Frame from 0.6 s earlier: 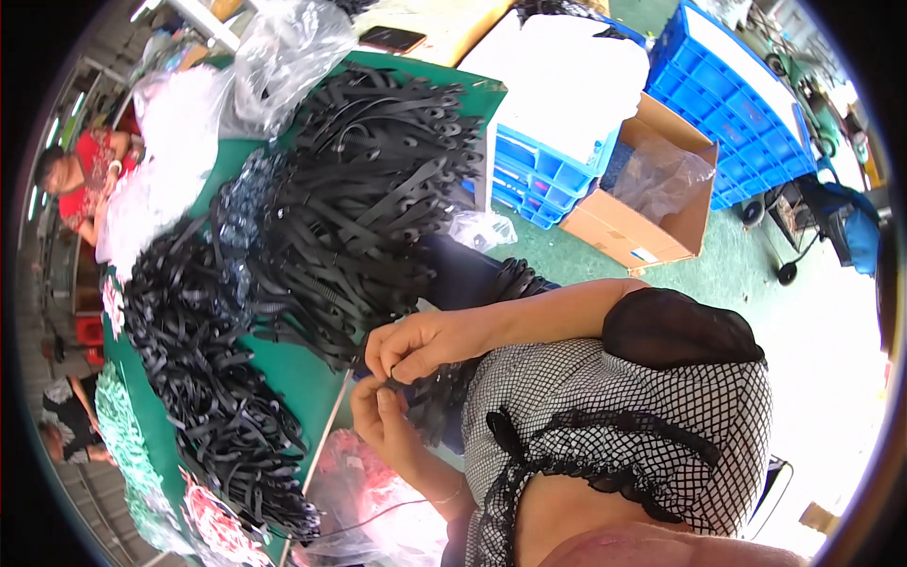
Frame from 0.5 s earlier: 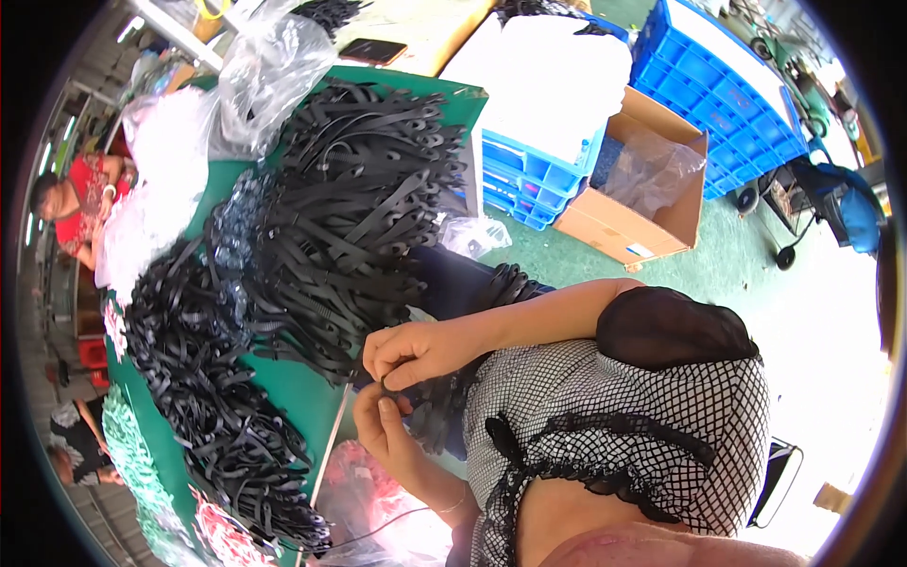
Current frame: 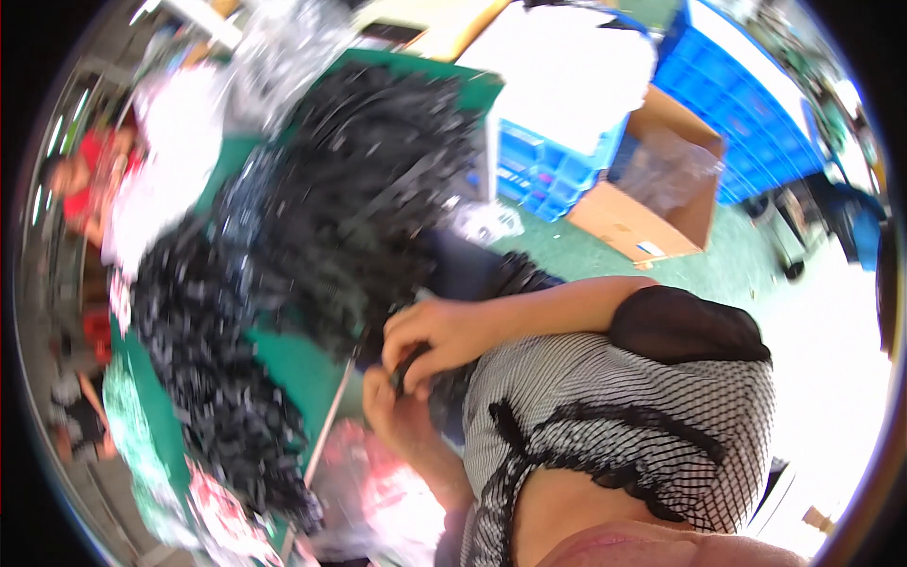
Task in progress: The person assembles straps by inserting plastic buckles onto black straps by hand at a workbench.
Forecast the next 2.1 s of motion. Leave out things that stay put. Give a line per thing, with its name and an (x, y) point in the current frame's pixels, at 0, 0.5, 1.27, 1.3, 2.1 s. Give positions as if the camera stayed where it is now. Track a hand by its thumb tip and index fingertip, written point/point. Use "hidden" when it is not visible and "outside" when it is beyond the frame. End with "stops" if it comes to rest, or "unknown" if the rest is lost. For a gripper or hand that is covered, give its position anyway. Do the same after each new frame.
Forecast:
black strap with plastic buckle: (402, 371) (407, 361) hidden hidden (427, 352)
left hand: (380, 387)/(389, 376) (399, 370)/(404, 356) (390, 363)/(388, 353) (391, 361)/(388, 352) (422, 325)/(423, 316)
right hand: (414, 383)/(398, 367) (422, 372)/(399, 362) (404, 378)/(426, 385) (405, 381)/(427, 388) (443, 373)/(424, 350)

